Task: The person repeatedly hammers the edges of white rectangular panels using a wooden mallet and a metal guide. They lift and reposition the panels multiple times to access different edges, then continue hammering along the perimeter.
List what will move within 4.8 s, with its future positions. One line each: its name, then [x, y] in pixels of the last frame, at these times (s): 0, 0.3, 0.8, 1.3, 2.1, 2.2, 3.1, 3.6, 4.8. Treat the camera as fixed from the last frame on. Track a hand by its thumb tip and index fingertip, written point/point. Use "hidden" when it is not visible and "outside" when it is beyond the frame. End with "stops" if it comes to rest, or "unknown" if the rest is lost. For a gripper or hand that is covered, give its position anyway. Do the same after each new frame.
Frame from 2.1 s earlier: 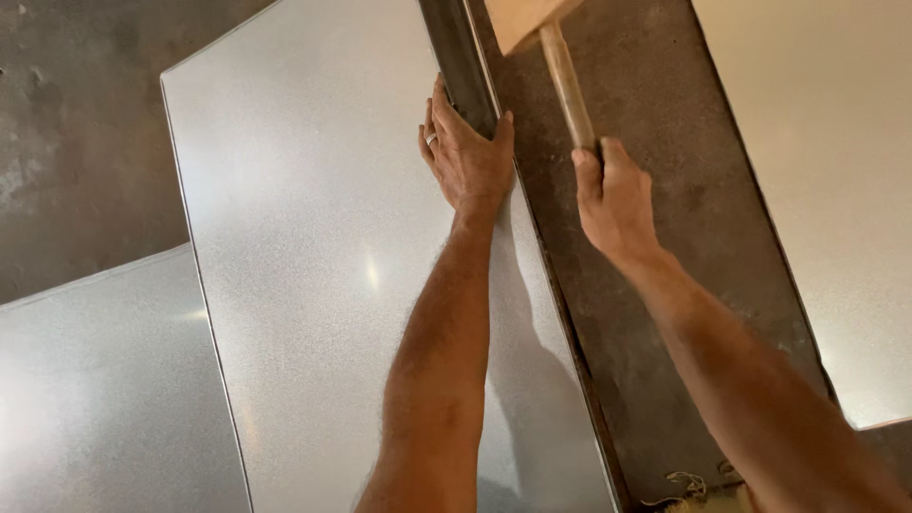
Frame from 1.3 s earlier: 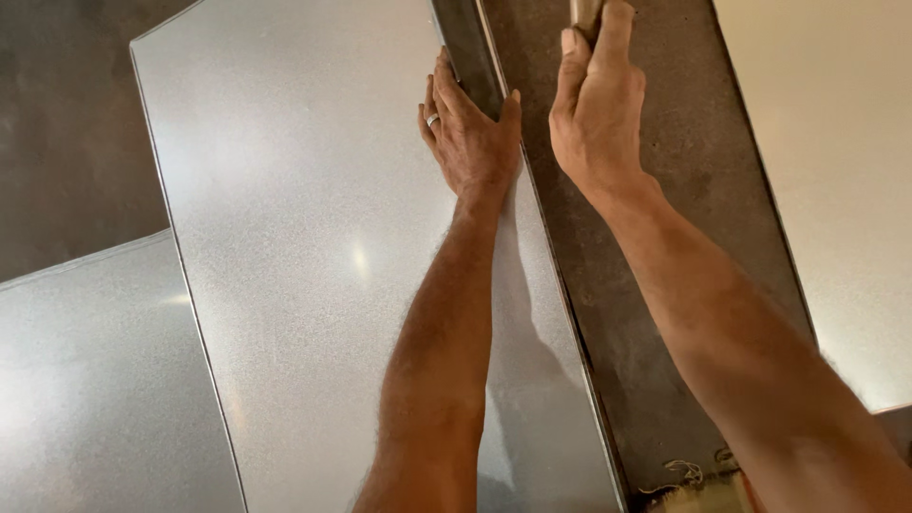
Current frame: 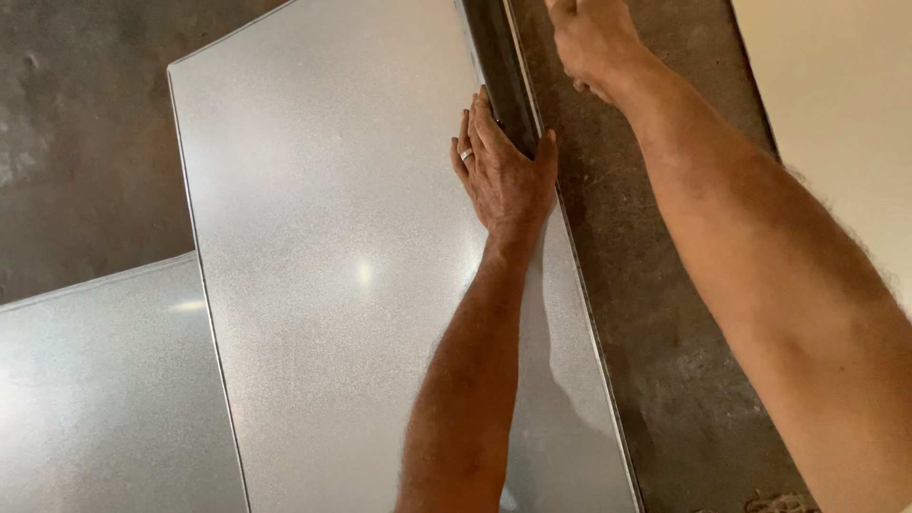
wooden mallet: hidden [578, 40] [772, 496] outside stops
dark metal angle guide: [499, 64] [502, 75] [462, 191] outside outside outside outside outside hidden
white rectangular metal panel: [382, 259] [382, 259] [382, 259] [382, 259] [382, 259] [460, 427] [533, 431] [580, 363] outside
left hand: [549, 140]/[478, 95] [502, 129]/[464, 88] [442, 261]/[418, 222] outside outside outside outside [375, 454]/[377, 458] outside
right hand: outside/[561, 16] [583, 49]/[560, 92] outside outside outside outside outside outside outside/[638, 470]

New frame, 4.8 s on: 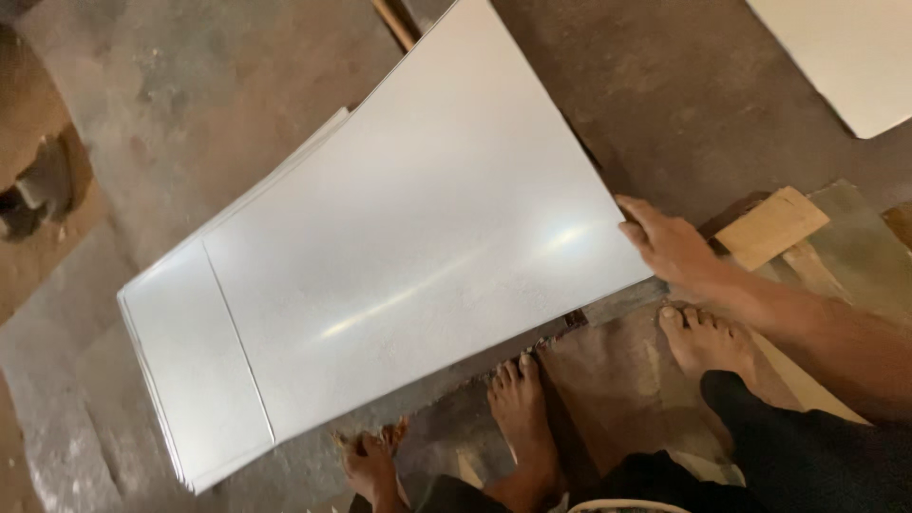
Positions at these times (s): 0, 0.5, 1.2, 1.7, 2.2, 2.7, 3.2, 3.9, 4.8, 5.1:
wooden mallet: [787, 245] [774, 246] [759, 247] [723, 272] [701, 257] [679, 273] [659, 234] [623, 164] [685, 244] [687, 284]
dark metal angle guide: hidden outside [334, 330] [571, 202] [591, 205] [583, 217] [593, 210] [596, 197] [592, 197] [580, 187]
left hand: [481, 390]/[471, 367] outside [303, 339]/[280, 316] [516, 176]/[487, 160] [524, 162]/[505, 147] [514, 165]/[509, 152] [524, 159]/[509, 146] [530, 153]/[519, 143] [523, 160]/[518, 146] [519, 161]/[517, 148]

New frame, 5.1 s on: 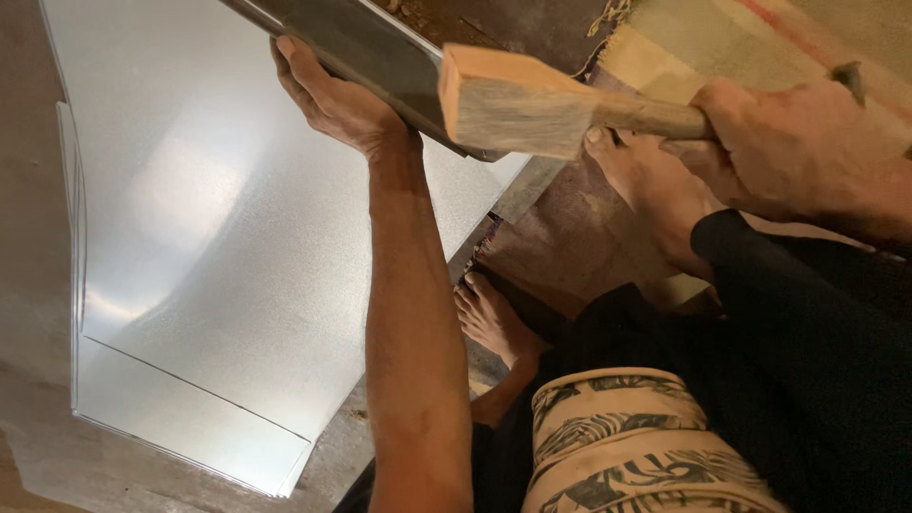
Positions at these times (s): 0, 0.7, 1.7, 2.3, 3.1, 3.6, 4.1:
wooden mallet: [577, 108] [479, 48] outside outside outside outside outside
dark metal angle guide: [373, 64] [346, 72] outside outside outside outside outside
left hand: [287, 56]/[285, 26] [338, 92]/[272, 71] [319, 5]/outside [316, 2]/outside [312, 0]/outside outside outside
right hand: [688, 127]/[713, 134] [571, 142]/[597, 121] [516, 30]/[552, 37] outside outside outside outside

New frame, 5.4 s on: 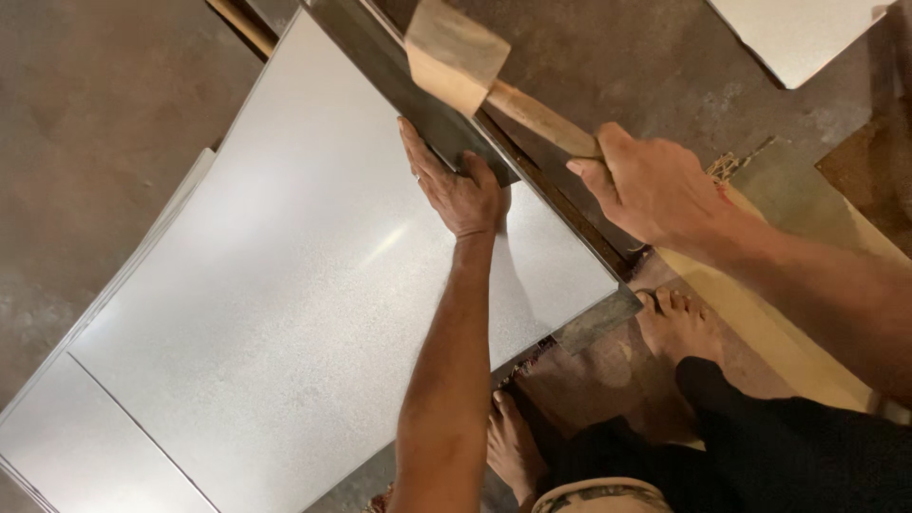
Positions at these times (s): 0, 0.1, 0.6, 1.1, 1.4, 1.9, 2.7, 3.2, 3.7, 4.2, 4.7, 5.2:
wooden mallet: [494, 88] [537, 88] [537, 136] [591, 174] [704, 169] stops
dark metal angle guide: [406, 83] [409, 87] [410, 96] [320, 232] outside outside outside outside hidden hidden hidden hidden
white rectangular metal panel: [328, 285] [328, 285] [328, 285] [328, 285] [328, 285] [345, 280] [225, 390] [205, 382] [158, 422] stops
white rectangular metal panel: [795, 31] [795, 31] [795, 31] [795, 31] [795, 31] [795, 31] [795, 31] [795, 31] [795, 31] outside [601, 123] [432, 185]
left hand: [470, 158]/[402, 121] [475, 156]/[402, 122] [379, 142]/[373, 114] [300, 252]/[281, 237] outside [391, 408]/[401, 395] [310, 490]/[313, 483] [348, 444]/[359, 453] unknown
right hand: [577, 171]/[611, 175] [587, 180]/[619, 184] [608, 208]/[637, 220] [665, 273]/[667, 281] [650, 283]/[650, 258] [591, 218]/[598, 185] [551, 328]/[539, 297] [691, 206]/[673, 207] [900, 33]/[846, 47] outside [742, 183]/[752, 152] [660, 228]/[653, 187]

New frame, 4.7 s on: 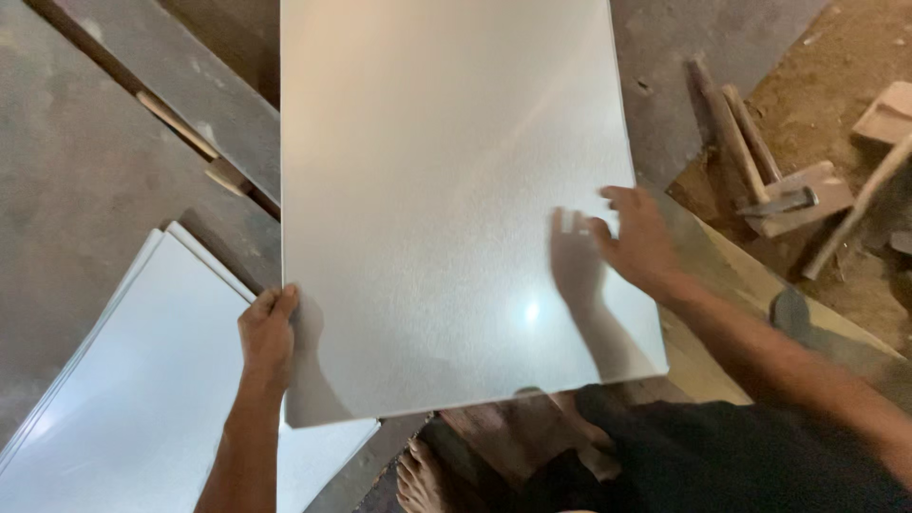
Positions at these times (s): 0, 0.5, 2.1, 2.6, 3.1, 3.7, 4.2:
wooden mallet: [565, 218] [565, 218] [565, 218] [565, 218] [569, 240] [527, 298] [549, 346]
dark metal angle guide: hidden hidden outside outside [218, 369] [385, 275] [392, 282]
white rectangular metal panel: [463, 192] [329, 254] [203, 261] stops
left hand: [295, 290]/[304, 297] [275, 443]/[274, 441] outside outside [207, 383]/[148, 365] [361, 278]/[318, 254] [362, 294]/[334, 259]
right hand: [588, 229]/[595, 202] [533, 273]/[522, 238] unknown

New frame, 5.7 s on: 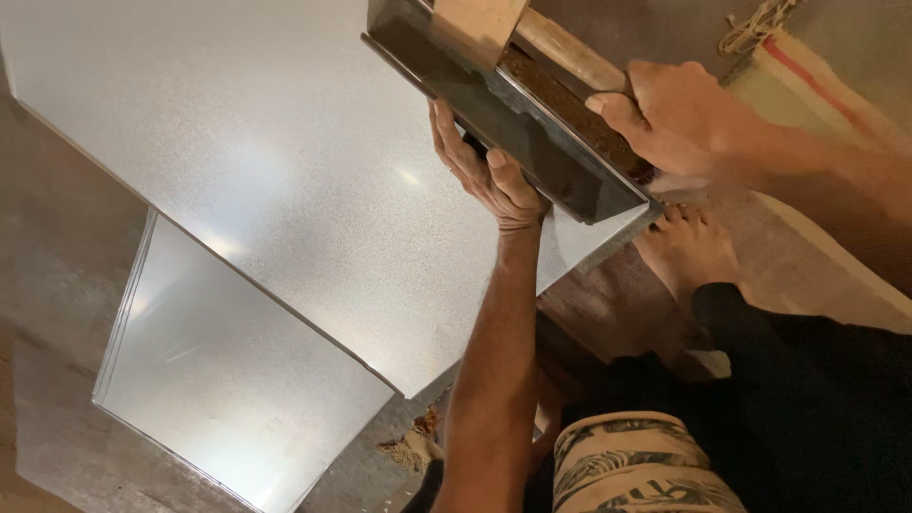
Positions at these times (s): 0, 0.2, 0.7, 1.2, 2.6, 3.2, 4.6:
wooden mallet: [520, 26] [600, 6] outside outside [654, 171] [711, 197] [571, 18]
dark metal angle guide: [506, 117] [504, 108] [502, 100] [499, 103] [494, 105] [490, 101] outside
left hand: [494, 152]/[445, 98] [489, 151]/[441, 100] [490, 147]/[442, 95] [490, 143]/[441, 94] [490, 147]/[443, 95] [492, 145]/[437, 101] outside
right hand: [603, 93]/[641, 98] [586, 51]/[621, 58] [523, 1]/[566, 5] [560, 61]/[605, 30] [751, 236]/[788, 221] [808, 244]/[841, 236] [627, 114]/[655, 111]

